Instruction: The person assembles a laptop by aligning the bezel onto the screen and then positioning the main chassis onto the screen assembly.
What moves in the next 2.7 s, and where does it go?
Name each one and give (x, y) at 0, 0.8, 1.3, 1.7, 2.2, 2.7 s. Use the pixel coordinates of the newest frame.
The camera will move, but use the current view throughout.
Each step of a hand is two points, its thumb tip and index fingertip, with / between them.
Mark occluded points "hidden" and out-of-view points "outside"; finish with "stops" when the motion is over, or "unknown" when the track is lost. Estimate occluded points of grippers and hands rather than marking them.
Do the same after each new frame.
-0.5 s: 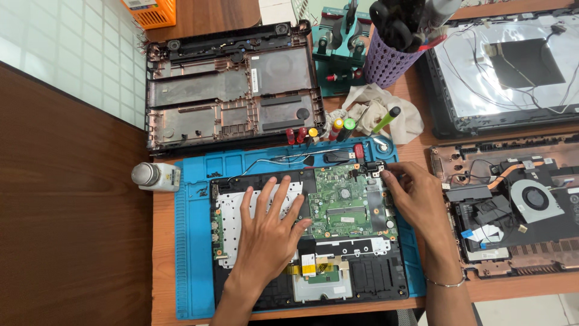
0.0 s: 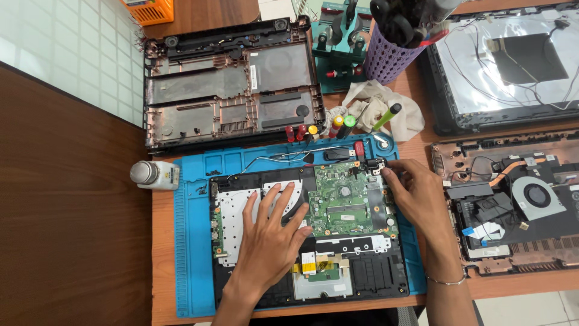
left hand: (311, 230)/(305, 207) (311, 219)/(305, 193) (311, 222)/(302, 197) (310, 220)/(300, 197) (309, 217)/(301, 191) (310, 216)/(301, 186)

